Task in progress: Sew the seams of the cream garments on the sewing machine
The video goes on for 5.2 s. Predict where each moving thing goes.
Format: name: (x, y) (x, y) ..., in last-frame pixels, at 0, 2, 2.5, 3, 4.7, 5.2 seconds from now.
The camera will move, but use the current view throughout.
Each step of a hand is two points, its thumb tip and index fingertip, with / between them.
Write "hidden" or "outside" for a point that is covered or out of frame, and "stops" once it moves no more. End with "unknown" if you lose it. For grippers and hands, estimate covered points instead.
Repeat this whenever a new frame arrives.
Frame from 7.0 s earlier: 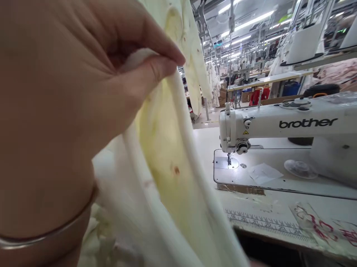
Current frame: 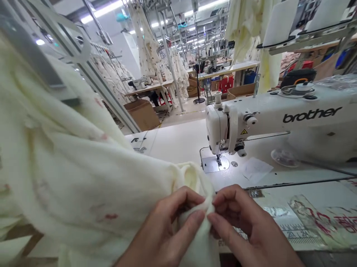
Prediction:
cream printed garment: (106, 185) (12, 22) stops
cream printed garment: hidden outside hidden hidden (151, 230) (170, 217)

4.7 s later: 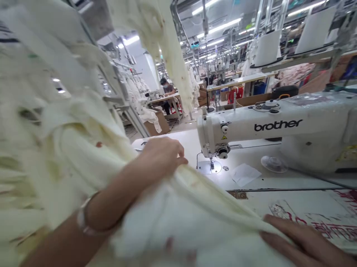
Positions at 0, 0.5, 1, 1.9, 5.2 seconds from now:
cream printed garment: (145, 208) (161, 203) (174, 200) (170, 183) (155, 172)

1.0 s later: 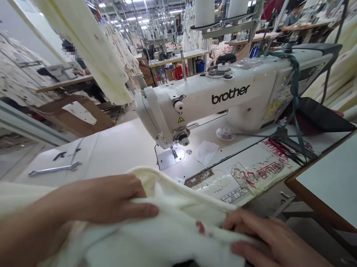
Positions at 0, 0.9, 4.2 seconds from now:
cream printed garment: (134, 230) (122, 208) (91, 201)
left hand: (156, 200)/(142, 205) (201, 207)/(200, 199) (168, 156)/(165, 160)
right hand: (230, 231)/(227, 234) (228, 202)/(229, 211) (179, 152)/(181, 152)

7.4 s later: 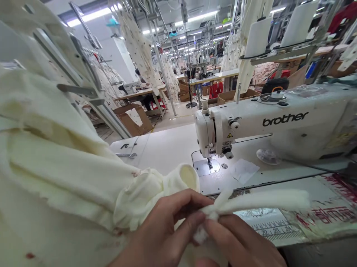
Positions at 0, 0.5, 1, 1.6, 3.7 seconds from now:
cream printed garment: (95, 193) (120, 194) (149, 190) (165, 187) (150, 176)
left hand: (209, 214)/(213, 211) (225, 206)/(224, 211) (225, 180)/(221, 180) (249, 207)/(250, 209) (204, 161)/(205, 160)

